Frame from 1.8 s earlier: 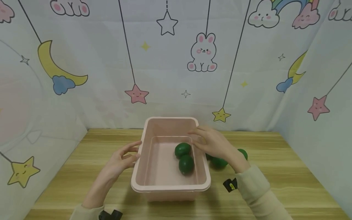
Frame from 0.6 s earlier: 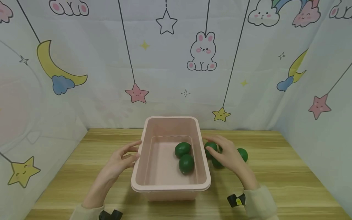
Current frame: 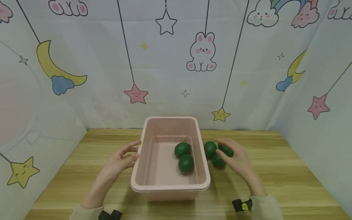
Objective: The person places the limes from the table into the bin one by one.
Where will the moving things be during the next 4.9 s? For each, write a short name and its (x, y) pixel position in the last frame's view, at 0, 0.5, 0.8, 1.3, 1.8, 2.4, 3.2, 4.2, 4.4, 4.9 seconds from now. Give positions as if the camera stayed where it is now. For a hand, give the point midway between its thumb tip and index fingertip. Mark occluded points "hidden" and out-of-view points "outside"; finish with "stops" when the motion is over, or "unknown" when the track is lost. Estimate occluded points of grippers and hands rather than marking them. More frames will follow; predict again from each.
right hand: (212, 145) (222, 146) (226, 147) (233, 149) (234, 149) (233, 151) (232, 153) (235, 150) stops

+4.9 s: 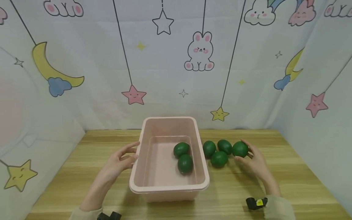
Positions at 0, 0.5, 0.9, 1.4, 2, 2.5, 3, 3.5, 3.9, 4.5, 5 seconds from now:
green lime: (240, 150) (237, 147) (234, 144) (229, 140) (224, 132) (218, 129) (208, 127) (198, 125) (188, 125) (179, 132) (172, 137)
right hand: (234, 147) (231, 144) (227, 142) (222, 138) (218, 131) (212, 128) (203, 126) (193, 123) (185, 124) (176, 130) (170, 135)

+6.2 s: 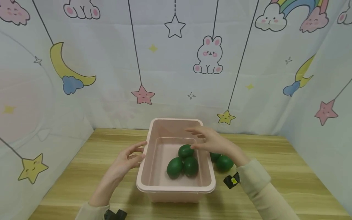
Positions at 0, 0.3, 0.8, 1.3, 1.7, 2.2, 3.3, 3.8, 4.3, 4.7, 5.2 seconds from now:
right hand: (185, 138) (189, 139) (198, 139) (206, 138) (211, 139) (219, 141) (227, 139) (227, 139) (227, 140) (227, 142) (226, 145)

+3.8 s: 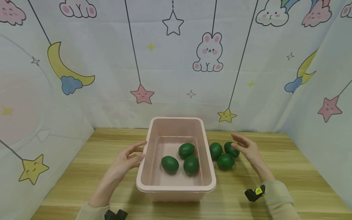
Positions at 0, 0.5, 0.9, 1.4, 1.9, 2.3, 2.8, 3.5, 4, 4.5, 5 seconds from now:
green lime: (232, 149) (233, 149) (233, 148) (235, 147) (235, 147) (235, 146) (237, 145) (238, 142) (237, 137) (235, 135) (233, 131)
right hand: (227, 138) (228, 139) (228, 141) (227, 143) (228, 143) (229, 142) (230, 141) (231, 138) (230, 134) (229, 131) (227, 127)

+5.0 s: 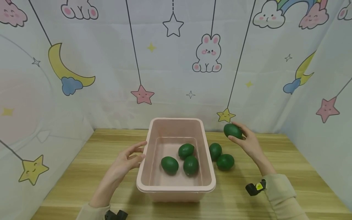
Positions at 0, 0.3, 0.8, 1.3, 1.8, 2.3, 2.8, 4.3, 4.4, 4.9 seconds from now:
green lime: (233, 131) (230, 129) (225, 126) (220, 125) (212, 121) (200, 118) (190, 120) (174, 133) (173, 133) (161, 156)
right hand: (226, 128) (223, 126) (219, 123) (213, 122) (205, 119) (194, 116) (184, 119) (168, 132) stops

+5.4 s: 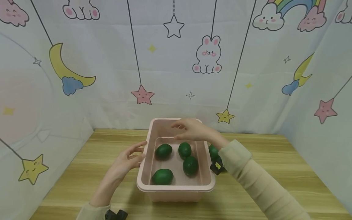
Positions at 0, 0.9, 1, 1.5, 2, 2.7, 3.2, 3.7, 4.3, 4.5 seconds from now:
right hand: (169, 132) (176, 131) (177, 130) (182, 130) (188, 131) (197, 136) (202, 139) (208, 144) (213, 146) (215, 147)

